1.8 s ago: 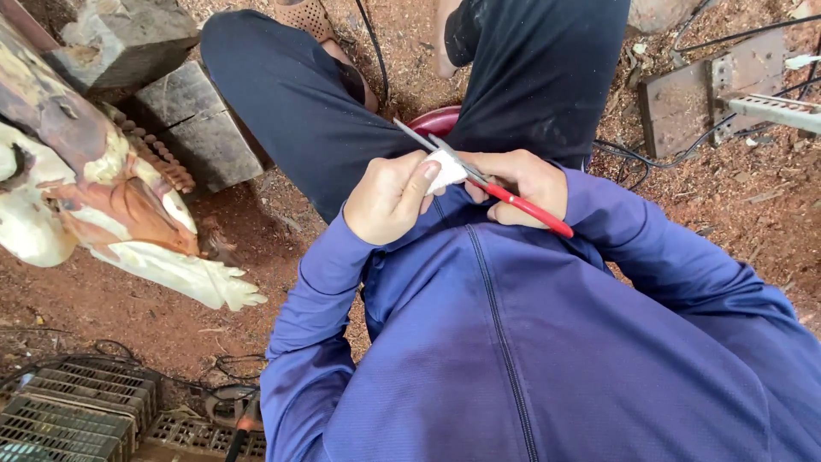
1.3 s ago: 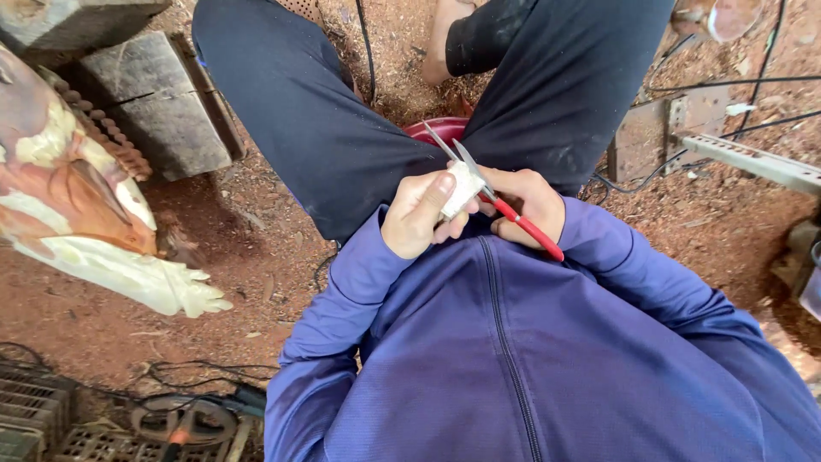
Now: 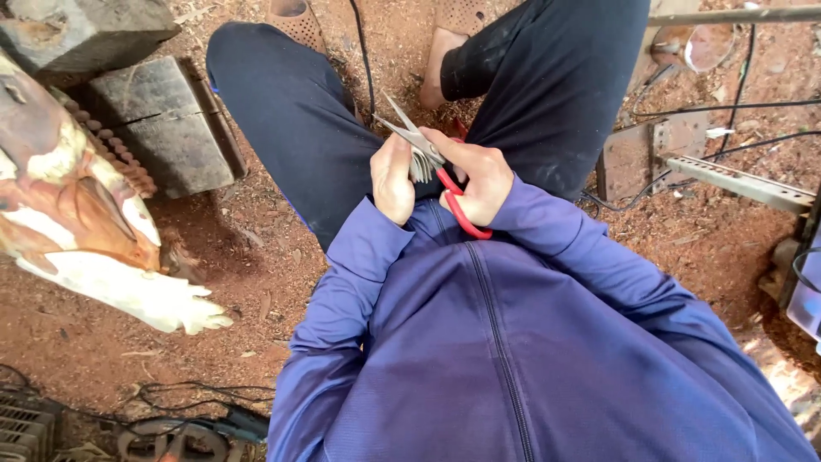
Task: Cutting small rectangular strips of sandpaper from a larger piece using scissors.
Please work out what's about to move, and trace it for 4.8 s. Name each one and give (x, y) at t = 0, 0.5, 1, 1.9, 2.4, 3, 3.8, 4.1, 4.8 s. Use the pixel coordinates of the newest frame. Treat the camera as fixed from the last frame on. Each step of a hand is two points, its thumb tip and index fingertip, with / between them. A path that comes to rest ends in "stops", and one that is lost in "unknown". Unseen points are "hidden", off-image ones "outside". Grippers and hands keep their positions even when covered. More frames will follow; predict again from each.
red-handled scissors: (436, 167) (431, 155) (401, 148) (355, 109) (371, 107) (411, 154) (415, 163) (419, 163) (428, 145)
cream sandpaper strip: (421, 163) (406, 160) (343, 148) (331, 144) (285, 120) (352, 96) (371, 109) (381, 111) (388, 94)
left hand: (400, 137)/(424, 144) (406, 143)/(405, 164) (332, 132)/(351, 154) (334, 163)/(338, 150) (284, 136)/(281, 131) (353, 116)/(342, 111) (371, 125)/(371, 122) (380, 125)/(380, 130) (389, 105)/(391, 121)
right hand: (449, 195)/(425, 137) (435, 176)/(432, 128) (392, 179)/(397, 125) (360, 149)/(358, 81) (372, 135)/(365, 85) (409, 187)/(387, 127) (405, 199)/(378, 135) (415, 189)/(391, 151) (417, 156)/(403, 133)

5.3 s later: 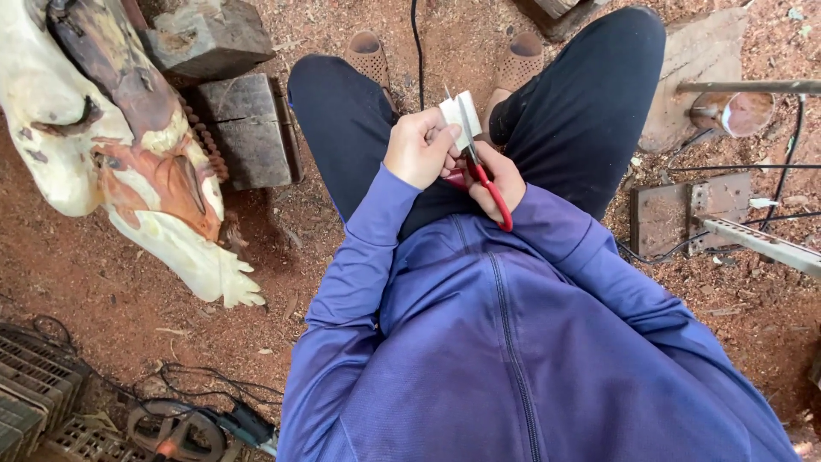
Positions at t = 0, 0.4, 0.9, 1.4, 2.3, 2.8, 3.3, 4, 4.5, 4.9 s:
red-handled scissors: (476, 164) (471, 162) (470, 159) (501, 132) (548, 89) (583, 64) (560, 86) (551, 92) (552, 91) (546, 116)
cream sandpaper strip: (459, 119) (454, 114) (442, 110) (476, 129) (491, 129) outside outside outside stops
left hand: (456, 129)/(457, 144) (450, 123)/(452, 138) (440, 119)/(439, 134) (481, 141)/(463, 113) (461, 155)/(464, 125) (464, 11)/outside outside outside outside outside
right hand: (468, 179)/(456, 162) (472, 180)/(454, 153) (463, 178)/(447, 143) (461, 161)/(477, 114) (518, 120)/(534, 71) (542, 80)/(562, 47) (530, 102)/(540, 67) (525, 109)/(531, 75) (528, 108)/(533, 75) (524, 137)/(529, 102)

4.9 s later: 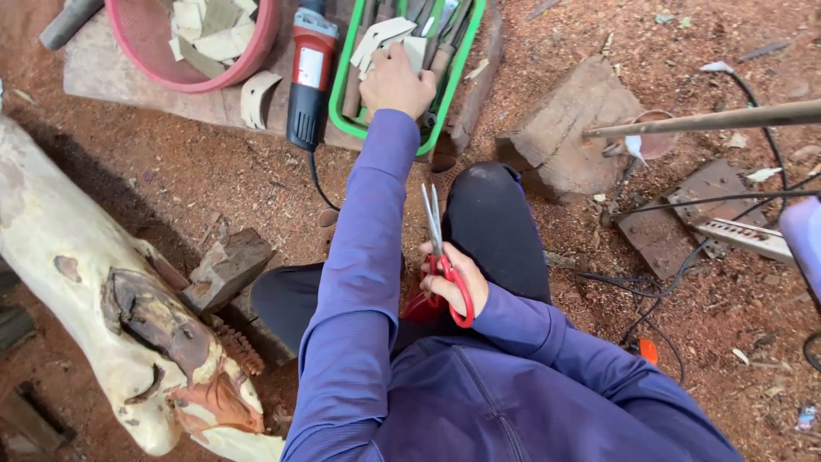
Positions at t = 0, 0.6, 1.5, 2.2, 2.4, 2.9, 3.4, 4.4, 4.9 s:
red-handled scissors: (440, 257) (473, 263) (451, 285) (485, 286) (479, 303) (475, 304) (472, 307) (521, 281) (535, 265)
cream sandpaper strip: (414, 53) (413, 98) (433, 322) (446, 319) (446, 323) (447, 326) (449, 324) (463, 315) (466, 307)
left hand: (423, 71)/(397, 55) (425, 118)/(405, 100) (437, 336)/(421, 305) (448, 333)/(429, 305) (451, 336)/(434, 307) (452, 341)/(437, 309) (453, 338)/(443, 309) (437, 336)/(432, 325) (439, 340)/(426, 316)
right hand: (429, 282)/(421, 252) (456, 296)/(452, 259) (441, 305)/(435, 272) (463, 314)/(462, 277) (463, 322)/(456, 288) (465, 323)/(452, 293) (466, 321)/(450, 294) (494, 307)/(493, 268) (504, 296)/(510, 252)

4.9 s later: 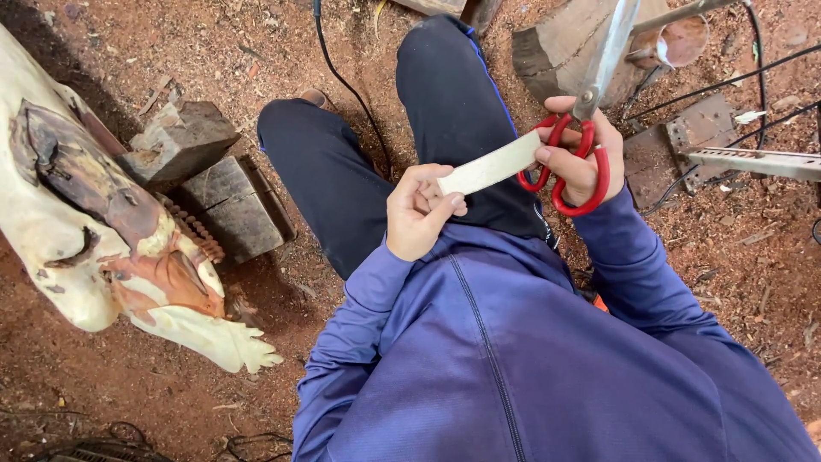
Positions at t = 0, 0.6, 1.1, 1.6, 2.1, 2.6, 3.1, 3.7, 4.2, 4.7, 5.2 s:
red-handled scissors: (581, 115) (577, 125) (515, 158) (512, 161) (516, 174) (513, 172) (484, 165) (469, 203) (466, 207) (463, 211) (467, 215)
cream sandpaper strip: (490, 167) (484, 173) (488, 217) (484, 214) (471, 188) (466, 190) (438, 178) (413, 167) (410, 171) (412, 172) (414, 178)
left hand: (459, 195)/(449, 167) (441, 189)/(436, 164) (466, 224)/(470, 215) (467, 210)/(468, 203) (457, 195)/(439, 169) (452, 192)/(449, 179) (439, 177)/(442, 176) (416, 161)/(417, 167) (412, 166)/(415, 174) (415, 166)/(420, 173) (413, 174)/(418, 181)
right hand: (538, 152)/(554, 102) (534, 162)/(551, 109) (491, 190)/(491, 148) (485, 194)/(483, 157) (487, 200)/(493, 158) (480, 199)/(485, 162) (461, 197)/(461, 151) (463, 229)/(443, 167) (472, 237)/(439, 185) (470, 239)/(437, 188) (474, 235)/(442, 198)

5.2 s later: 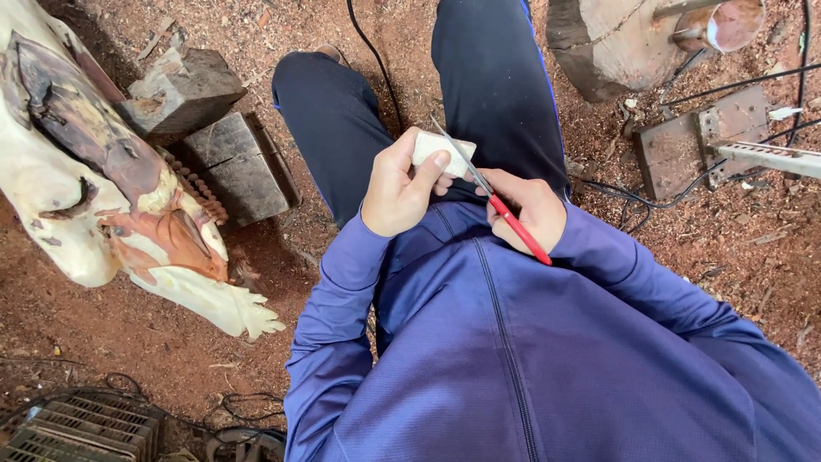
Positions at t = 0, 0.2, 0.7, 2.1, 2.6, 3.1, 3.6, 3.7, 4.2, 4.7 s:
red-handled scissors: (493, 196) (493, 200) (497, 199) (445, 173) (456, 162) (458, 126) (459, 128) (463, 124) (443, 172) (441, 169)
cream sandpaper strip: (444, 154) (452, 161) (452, 169) (430, 169) (400, 171) (434, 147) (431, 160) (423, 152) (394, 114) (394, 114)
left hand: (444, 149)/(448, 157) (450, 157)/(452, 165) (453, 166)/(461, 166) (417, 143)/(436, 158) (399, 150)/(403, 185) (426, 142)/(424, 159) (426, 162)/(425, 162) (416, 156)/(410, 163) (386, 123)/(382, 135) (386, 124)/(382, 136)
right hand: (498, 218)/(467, 176) (493, 230)/(466, 185) (506, 228)/(473, 184) (445, 197)/(423, 150) (459, 184)/(441, 146) (441, 151)/(439, 104) (440, 160)/(440, 121) (449, 144)/(444, 116) (443, 206)/(417, 144) (440, 207)/(416, 136)

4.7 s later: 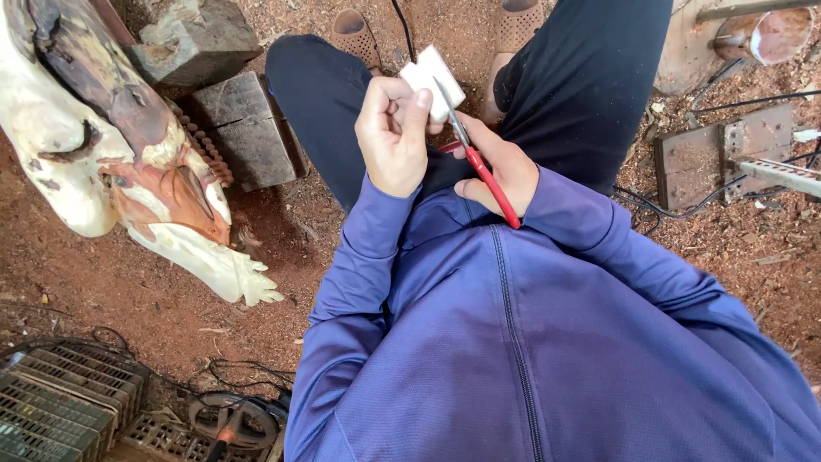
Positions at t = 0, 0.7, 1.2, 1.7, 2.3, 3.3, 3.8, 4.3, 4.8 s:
red-handled scissors: (468, 150) (471, 158) (473, 158) (483, 165) (484, 166) (497, 148) (522, 108) outside (803, 67)
cream sandpaper strip: (432, 83) (443, 94) (442, 99) (466, 111) (462, 122) (475, 123) (495, 41) (525, 98) (458, 104)
left hand: (423, 93)/(416, 106) (434, 98)/(425, 115) (432, 103)/(434, 124) (461, 112)/(462, 138) (456, 123)/(458, 145) (464, 130)/(493, 103) (481, 56)/(499, 44) (512, 100)/(533, 86) (449, 107)/(463, 98)
right hand: (462, 190)/(447, 112) (482, 187)/(447, 142) (474, 171)/(454, 142) (480, 181)/(465, 156) (483, 184)/(465, 158) (473, 180)/(524, 79) (528, 140)/(550, 101) outside unknown

